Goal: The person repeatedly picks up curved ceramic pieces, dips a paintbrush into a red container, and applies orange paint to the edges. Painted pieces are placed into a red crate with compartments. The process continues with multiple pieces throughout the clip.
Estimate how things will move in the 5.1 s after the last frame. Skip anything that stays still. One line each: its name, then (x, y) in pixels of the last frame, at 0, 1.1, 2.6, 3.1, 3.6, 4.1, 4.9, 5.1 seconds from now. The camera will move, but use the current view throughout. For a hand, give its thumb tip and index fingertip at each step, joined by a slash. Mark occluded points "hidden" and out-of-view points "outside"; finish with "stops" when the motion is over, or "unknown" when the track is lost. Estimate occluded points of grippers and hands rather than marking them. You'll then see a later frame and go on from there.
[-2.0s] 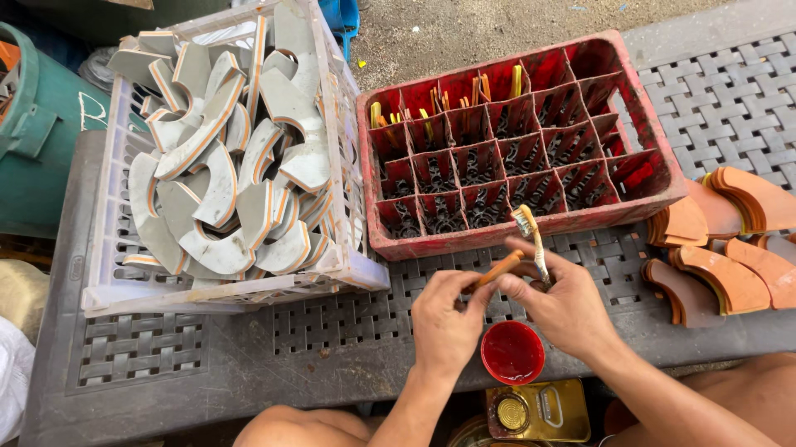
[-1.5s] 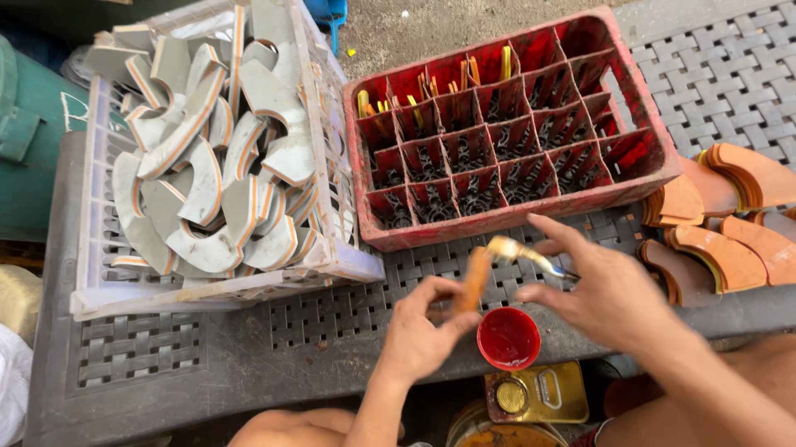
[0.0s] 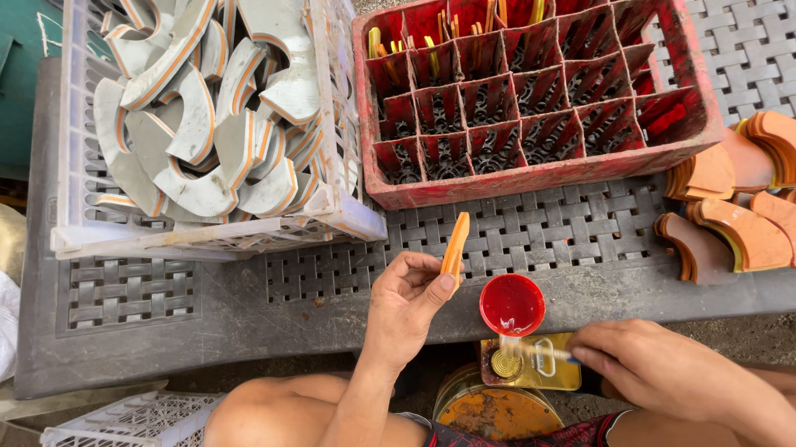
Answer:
toothbrush with blue and white handle: (545, 351) (521, 272) (528, 243) (508, 281) (509, 277) (539, 223) (496, 287) (515, 255)
pair of curved orange pieces: (454, 252) (472, 266) (477, 255) (473, 255) (472, 259) (479, 267) (466, 258) (468, 261)
left hand: (452, 277)/(445, 267) (444, 293)/(459, 257) (484, 291)/(450, 237) (479, 290)/(441, 239) (474, 293)/(443, 245) (475, 302)/(454, 250) (475, 299)/(425, 237) (476, 300)/(427, 241)
right hand: (590, 362)/(576, 351) (540, 281)/(525, 259) (562, 268)/(550, 246) (541, 291)/(524, 261) (545, 293)/(528, 269) (572, 253)/(566, 230) (535, 297)/(517, 271) (540, 278)/(530, 255)

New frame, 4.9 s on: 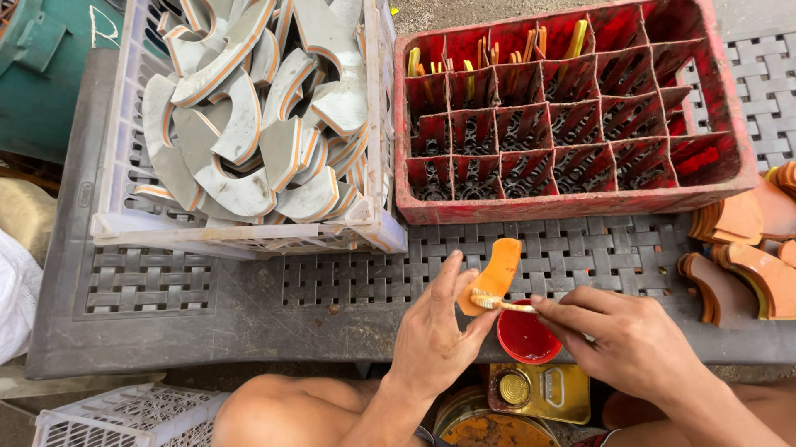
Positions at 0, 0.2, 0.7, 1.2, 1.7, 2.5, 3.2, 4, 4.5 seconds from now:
toothbrush with blue and white handle: (519, 307) (539, 277) (535, 334) (580, 316) (554, 333) (562, 395) (572, 268) (575, 272) (563, 287)
pair of curved orange pieces: (493, 276) (493, 278) (513, 315) (498, 294) (427, 262) (451, 271) (513, 320) (499, 306) (495, 305)
left hand: (497, 317)/(454, 252) (497, 318)/(457, 255) (493, 339)/(501, 266) (506, 320)/(515, 287) (433, 278)/(445, 261) (456, 285)/(469, 270) (495, 338)/(531, 332) (488, 328)/(519, 314) (485, 328)/(515, 312)
right hand: (557, 319)/(541, 292) (563, 300)/(555, 278) (563, 332)/(544, 295) (526, 334)/(546, 309) (604, 355)/(588, 333) (603, 392)/(609, 391) (583, 294)/(575, 273) (599, 300)/(590, 275) (584, 305)/(578, 281)

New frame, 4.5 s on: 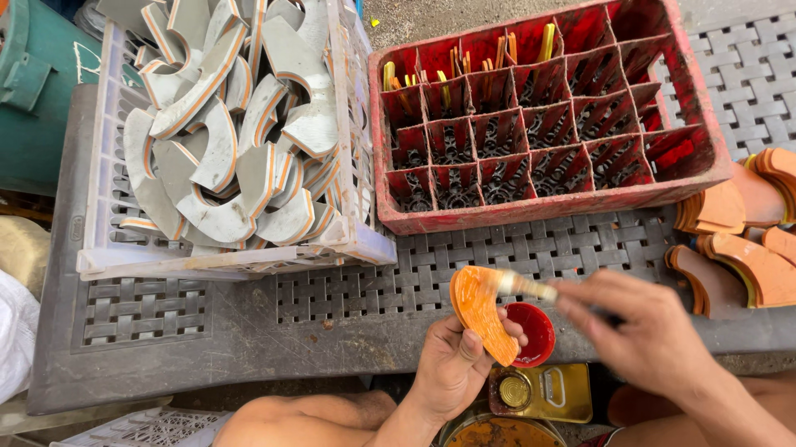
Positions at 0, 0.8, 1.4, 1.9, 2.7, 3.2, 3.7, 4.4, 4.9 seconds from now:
toothbrush with blue and white handle: (545, 292) (554, 282) (528, 310) (552, 279) (553, 267) (534, 279) (563, 300) (665, 266) outside
pair of curved orange pieces: (479, 313) (485, 285) (490, 283) (499, 292) (481, 283) (479, 286) (471, 295) (506, 259) (525, 44)
left hand: (468, 337)/(500, 319) (479, 318)/(460, 286) (483, 317)/(462, 284) (484, 326)/(470, 293) (473, 317)/(455, 286) (472, 321)/(452, 287) (471, 320)/(487, 287) (489, 329)/(520, 277) (533, 333)/(542, 330)
right hand: (566, 309)/(560, 285) (590, 299)/(590, 276) (562, 316)/(555, 294) (570, 297)/(565, 273) (566, 293)/(568, 272) (562, 283)/(558, 267) (508, 348)/(526, 322) (555, 280)/(559, 246) (542, 33)/(544, 21)

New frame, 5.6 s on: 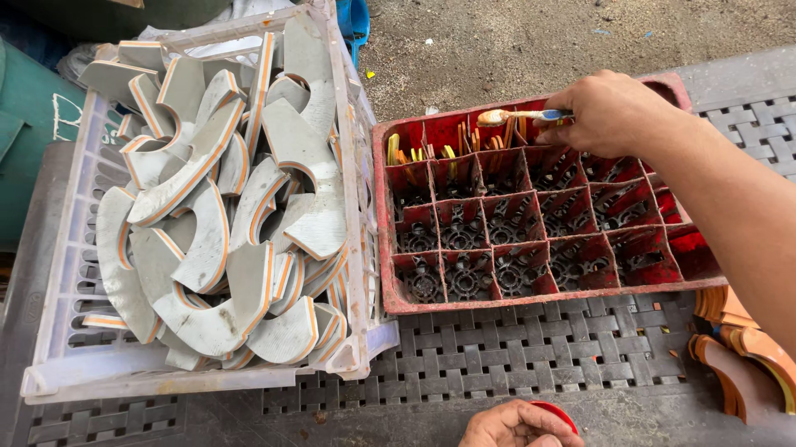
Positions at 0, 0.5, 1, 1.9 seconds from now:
toothbrush with blue and white handle: (529, 114) (533, 113) (525, 116) (537, 99)
right hand: (538, 143)/(546, 114) (557, 137)/(556, 122) (554, 138)/(547, 115) (565, 122)/(561, 101)

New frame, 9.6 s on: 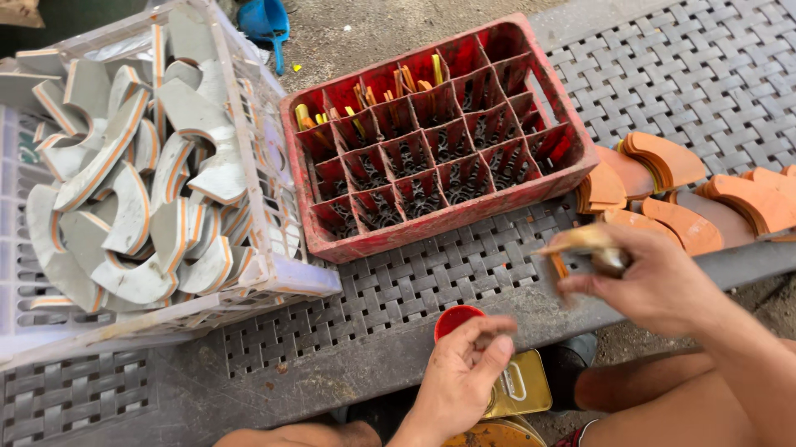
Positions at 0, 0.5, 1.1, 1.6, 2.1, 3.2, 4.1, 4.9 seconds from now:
toothbrush with blue and white handle: (597, 248) (544, 217) (512, 227) (505, 212) (493, 250) (509, 383) (479, 276) (485, 297)
pair of curved orange-brown pieces: (566, 271) (490, 288) (456, 282) (459, 281) (402, 297) (393, 291) (428, 316) (422, 321)
left hand: (512, 342)/(520, 329) (485, 316)/(481, 312) (462, 305)/(446, 288) (472, 326)/(454, 291) (419, 327)/(406, 308) (410, 328)/(395, 307) (417, 348)/(425, 302) (412, 360)/(418, 310)
right hand: (570, 284)/(560, 249) (502, 270)/(493, 255) (469, 269)/(461, 235) (472, 264)/(460, 232) (519, 282)/(509, 248) (545, 379)/(534, 374) (493, 300)/(484, 281) (490, 306)/(482, 288)

